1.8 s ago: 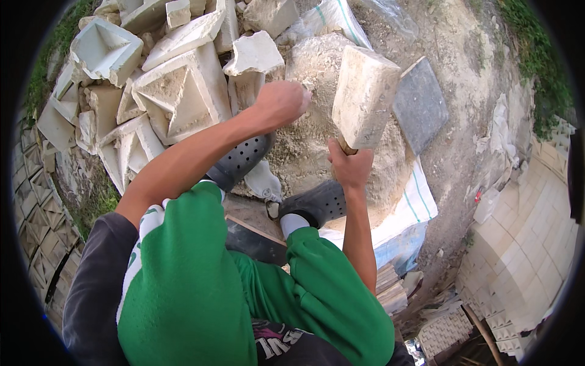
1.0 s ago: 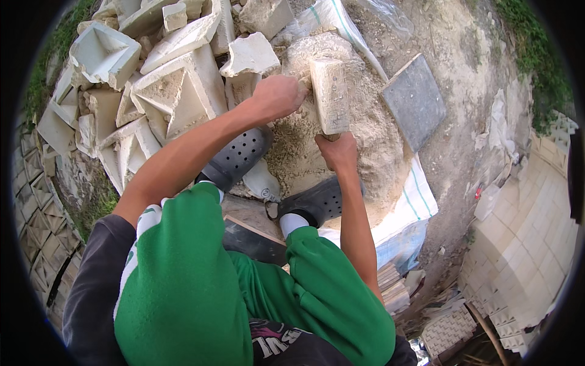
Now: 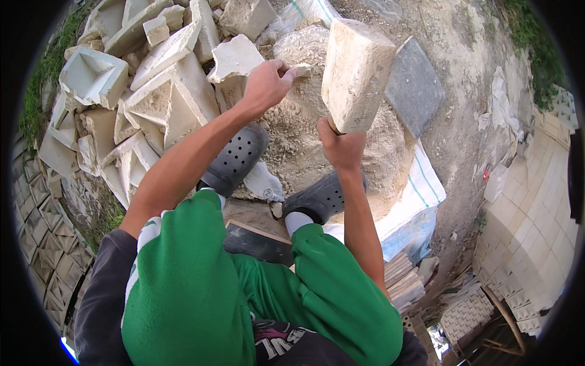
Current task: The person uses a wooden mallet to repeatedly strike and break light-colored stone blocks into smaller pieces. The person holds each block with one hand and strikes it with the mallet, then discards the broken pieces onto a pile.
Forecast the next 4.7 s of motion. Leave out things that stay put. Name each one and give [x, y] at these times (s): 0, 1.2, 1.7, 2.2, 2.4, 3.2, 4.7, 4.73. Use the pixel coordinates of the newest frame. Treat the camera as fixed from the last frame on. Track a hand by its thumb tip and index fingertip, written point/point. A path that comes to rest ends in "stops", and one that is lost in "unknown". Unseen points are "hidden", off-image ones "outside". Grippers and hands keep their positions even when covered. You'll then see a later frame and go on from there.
wooden mallet: [355, 82] [331, 84] [330, 80] [325, 74] [363, 74] [323, 77] [365, 81] [365, 80]
left hand: [297, 71]/[286, 75] [294, 68]/[289, 71] [293, 67]/[286, 71] [291, 67]/[283, 72] [292, 68]/[283, 72] [293, 69]/[282, 73] [300, 78]/[304, 72] [301, 77]/[304, 70]
right hand: [321, 122]/[326, 124] [316, 126]/[322, 125] [314, 123]/[322, 125] [314, 119]/[321, 119] [324, 116]/[328, 116] [315, 125]/[324, 118] [333, 129]/[335, 137] [334, 128]/[337, 136]

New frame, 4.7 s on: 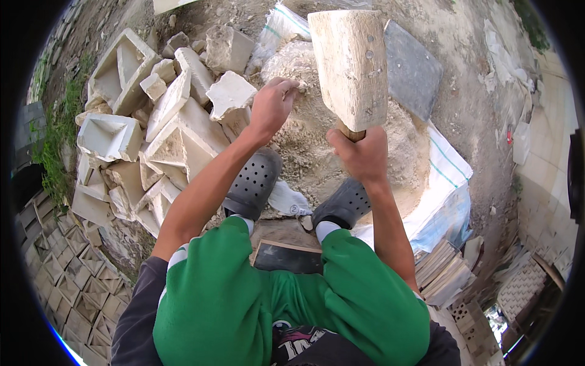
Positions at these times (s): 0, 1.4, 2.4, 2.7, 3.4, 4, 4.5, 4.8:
wooden mallet: [349, 77] [328, 89] [346, 87] [325, 86] [343, 80] [324, 87] [321, 90] [312, 99]
left hand: [295, 91]/[296, 84] [270, 83]/[266, 70] [283, 96]/[278, 83] [282, 96]/[275, 85] [297, 90]/[295, 81] [255, 80]/[254, 66] [278, 114]/[271, 108] [291, 131]/[277, 119]
right hand: [333, 132]/[339, 139] [312, 133]/[322, 126] [319, 135]/[323, 119] [322, 133]/[329, 129] [335, 130]/[344, 128] [322, 137]/[328, 126] [321, 136]/[326, 127] [320, 139]/[327, 134]

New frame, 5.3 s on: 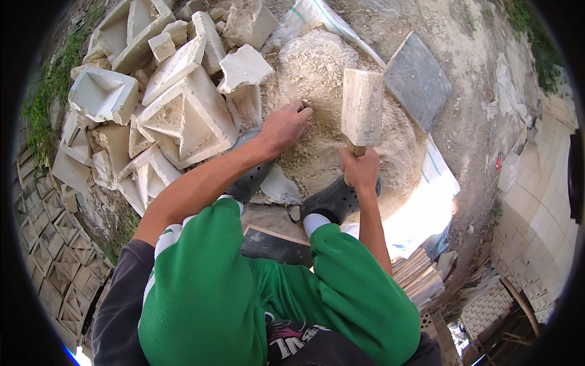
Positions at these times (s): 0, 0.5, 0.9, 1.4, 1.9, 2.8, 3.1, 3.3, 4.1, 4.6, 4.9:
wooden mallet: [362, 113] [363, 117] [380, 93] [353, 77] [338, 81] [312, 94] [366, 84] [349, 81] [339, 93] [324, 98] [344, 92]
small pale stone chip: [304, 104] [316, 99] [305, 76] hidden hidden hidden hidden hidden hidden hidden hidden
left hand: [309, 125]/[308, 113] [319, 109]/[322, 103] [305, 84]/[305, 69] [293, 95]/[289, 85] [291, 95]/[288, 86] [280, 103]/[275, 100] [286, 101]/[280, 95] [284, 101]/[278, 92] [291, 102]/[286, 92] [287, 101]/[283, 92] [276, 100]/[273, 90]
right hand: [345, 149]/[350, 152] [341, 153]/[346, 156] [346, 134]/[351, 133] [331, 131]/[338, 125] [326, 130]/[332, 123] [316, 138]/[325, 131] [336, 122]/[341, 120] [340, 125]/[345, 131] [323, 134]/[331, 131] [319, 138]/[329, 129] [322, 144]/[329, 131]

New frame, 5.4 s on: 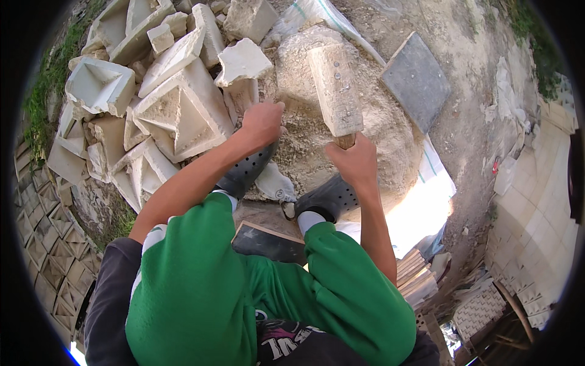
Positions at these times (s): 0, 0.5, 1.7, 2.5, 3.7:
wooden mallet: [336, 96] [358, 124] [380, 90] [332, 99] [358, 96]
left hand: [283, 125]/[276, 115] [272, 117]/[272, 115] [306, 75]/[305, 67] [296, 90]/[291, 83] [311, 81]/[308, 73]
right hand: [330, 145]/[338, 141] [340, 163]/[344, 165] [347, 138]/[352, 136] [321, 137]/[330, 133] [338, 141]/[343, 144]

